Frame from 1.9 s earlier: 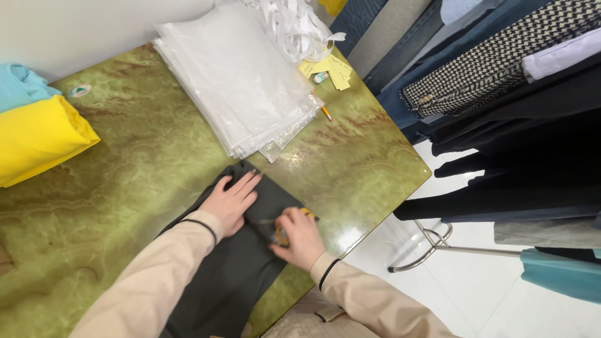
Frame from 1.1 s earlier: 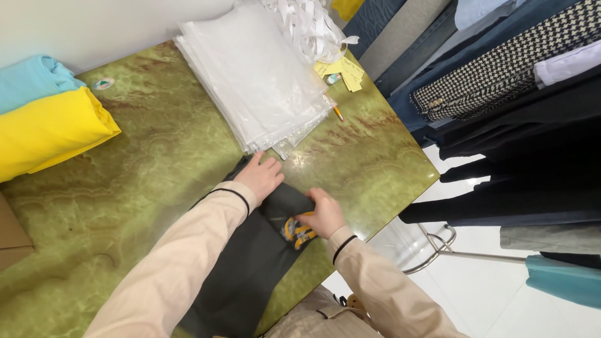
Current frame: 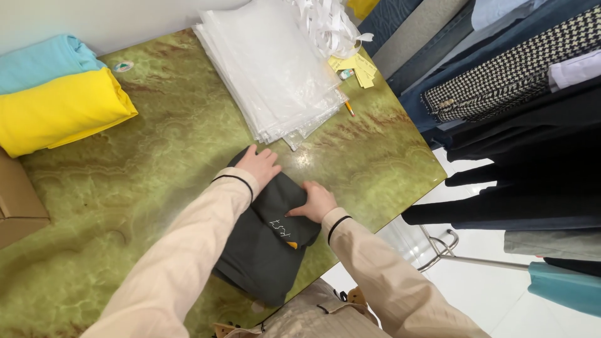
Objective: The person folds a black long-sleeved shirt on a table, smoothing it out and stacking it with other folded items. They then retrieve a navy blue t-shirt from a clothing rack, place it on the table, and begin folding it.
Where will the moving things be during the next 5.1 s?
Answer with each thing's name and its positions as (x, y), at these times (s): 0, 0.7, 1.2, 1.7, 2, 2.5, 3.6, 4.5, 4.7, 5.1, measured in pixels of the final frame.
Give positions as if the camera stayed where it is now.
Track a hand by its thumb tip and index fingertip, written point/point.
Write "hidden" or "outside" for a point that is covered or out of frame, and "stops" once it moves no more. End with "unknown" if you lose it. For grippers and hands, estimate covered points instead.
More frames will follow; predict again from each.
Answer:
black long-sleeved shirt: (268, 228) (259, 232) (264, 236) (247, 214) (240, 212) (238, 224) (243, 221) (30, 73) (31, 68) (26, 72)
left hand: (269, 171)/(276, 170) (245, 244)/(237, 221) (241, 239)/(241, 191) (225, 222)/(222, 195) (220, 219)/(216, 210) (232, 243)/(218, 229) (213, 220)/(174, 211) outside (2, 73)/outside (25, 86)/outside
right hand: (287, 216)/(300, 194) (281, 239)/(281, 220) (276, 228)/(274, 188) (264, 211)/(261, 188) (261, 222)/(255, 201) (245, 252)/(247, 214) (265, 209)/(280, 192) (41, 46)/(77, 27) (40, 46)/(71, 24) (48, 76)/(36, 40)

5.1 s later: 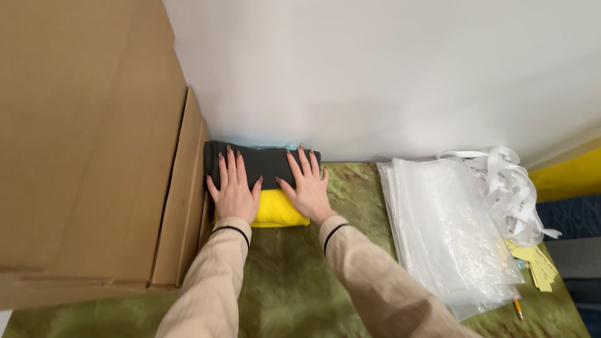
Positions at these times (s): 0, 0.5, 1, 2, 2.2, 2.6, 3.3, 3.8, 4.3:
left hand: (260, 179)/(240, 155) (283, 247)/(262, 218) (320, 318)/(307, 280) outside outside outside unknown
right hand: (280, 180)/(287, 153) (313, 243)/(321, 219) (357, 337)/(366, 308) outside outside outside unknown

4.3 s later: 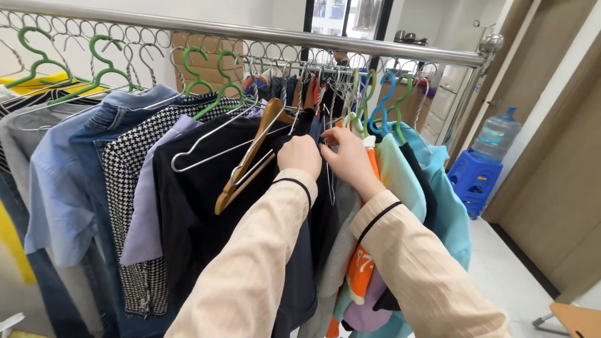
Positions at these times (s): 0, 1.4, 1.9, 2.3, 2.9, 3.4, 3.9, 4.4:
navy blue t-shirt: (302, 239) (298, 251) (292, 292) (283, 317) outside outside outside outside
white wire hanger: (325, 141) (328, 143) (307, 198) (299, 324) outside outside outside outside
left hand: (316, 146)/(308, 155) (304, 156)/(306, 164) (290, 257)/(285, 268) outside outside outside outside outside
right hand: (323, 148)/(322, 137) (321, 154)/(323, 148) (296, 205)/(309, 204) (279, 307)/(301, 324) outside outside outside outside

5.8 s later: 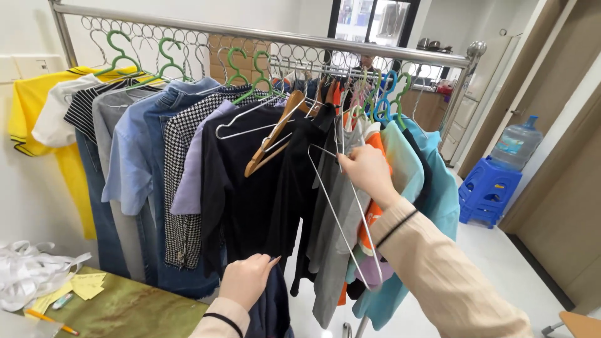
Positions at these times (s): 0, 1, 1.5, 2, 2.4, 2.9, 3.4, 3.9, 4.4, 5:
navy blue t-shirt: (270, 305) (294, 237) (284, 245) (254, 312) outside outside outside outside outside outside
white wire hanger: (346, 202) (336, 133) (331, 124) (331, 153) (331, 153) hidden hidden hidden hidden hidden
left hand: (277, 260)/(262, 272) (295, 216)/(283, 227) (287, 212)/(276, 224) (264, 235)/(253, 246) (235, 288)/(220, 301) outside outside unknown
right hand: (341, 156)/(354, 174) (330, 88)/(333, 91) (314, 97)/(332, 109) (292, 166)/(300, 169) outside/(242, 289) outside outside outside outside outside

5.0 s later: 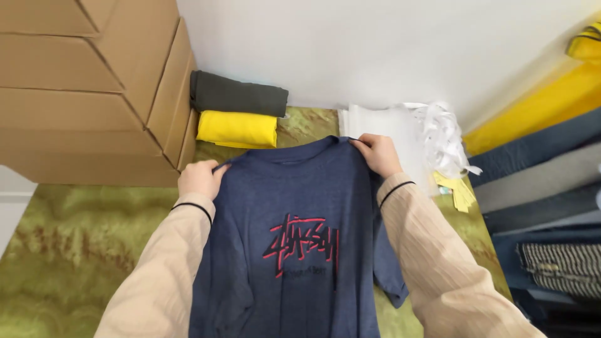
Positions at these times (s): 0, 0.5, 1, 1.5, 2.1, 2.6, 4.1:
navy blue t-shirt: (296, 246) (292, 235) (287, 232) (282, 240) (284, 245) (284, 244) (258, 236)
left hand: (226, 167)/(220, 171) (228, 170)/(224, 169) (212, 229)/(193, 224) (164, 224)/(160, 222) (217, 235)/(202, 216) (217, 236)/(202, 216) (276, 250)/(262, 282)
right hand: (353, 141)/(355, 146) (327, 146)/(329, 148) (317, 168)/(322, 156) (305, 207)/(312, 187) (405, 232)/(412, 228) (399, 230)/(404, 233) (277, 275)/(283, 269)

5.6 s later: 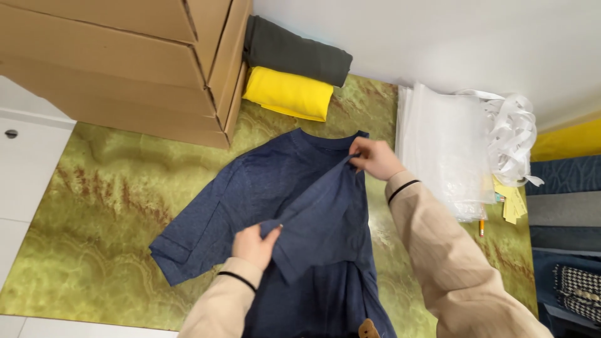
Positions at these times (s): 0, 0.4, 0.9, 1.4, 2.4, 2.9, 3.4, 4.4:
navy blue t-shirt: (300, 230) (261, 223) (269, 224) (291, 218) (413, 214) (396, 219) (369, 231) (354, 228)
left hand: (279, 229)/(271, 229) (159, 222)/(149, 236) (198, 243)/(162, 225) (205, 215)/(198, 207) (366, 205)/(355, 196) (321, 275)/(303, 273) (268, 207)/(263, 207) (305, 307)/(291, 290)
right hand: (352, 163)/(349, 155) (267, 146)/(266, 137) (315, 152)/(335, 138) (355, 152)/(358, 144) (465, 222)/(477, 217) (396, 273)/(410, 284) (377, 266)/(381, 271) (322, 266)/(329, 279)

